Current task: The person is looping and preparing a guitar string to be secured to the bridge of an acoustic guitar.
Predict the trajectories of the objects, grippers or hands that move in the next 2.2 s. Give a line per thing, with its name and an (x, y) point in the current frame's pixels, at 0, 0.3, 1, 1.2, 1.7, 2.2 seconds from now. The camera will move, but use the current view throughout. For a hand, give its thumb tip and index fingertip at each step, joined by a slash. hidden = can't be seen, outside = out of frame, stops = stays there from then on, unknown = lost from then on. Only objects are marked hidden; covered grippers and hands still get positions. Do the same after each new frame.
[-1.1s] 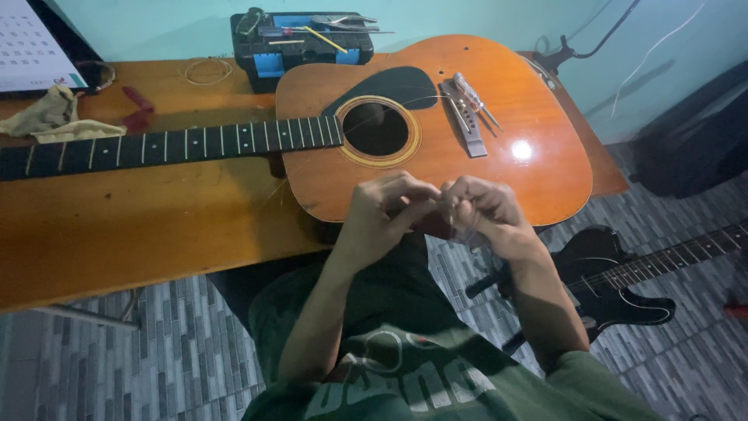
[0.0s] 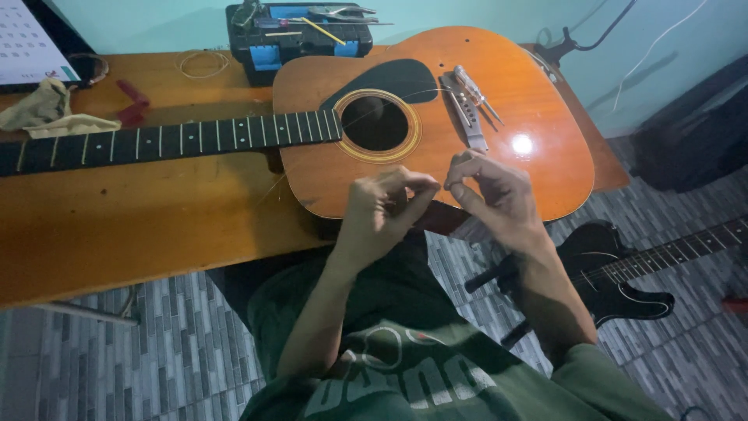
thin metal guitar string: (443, 188) (451, 207) (433, 176) (437, 183) (440, 200) (429, 186)
left hand: (430, 191)/(435, 184) (432, 218)/(460, 220) (415, 183)/(421, 209) (427, 194)/(426, 214) (441, 202)/(463, 204) (425, 181)/(433, 196)
right hand: (451, 185)/(448, 183) (447, 202)/(446, 211) (451, 188)/(441, 187) (434, 187)/(425, 193) (465, 162)/(488, 174) (472, 160)/(462, 170)

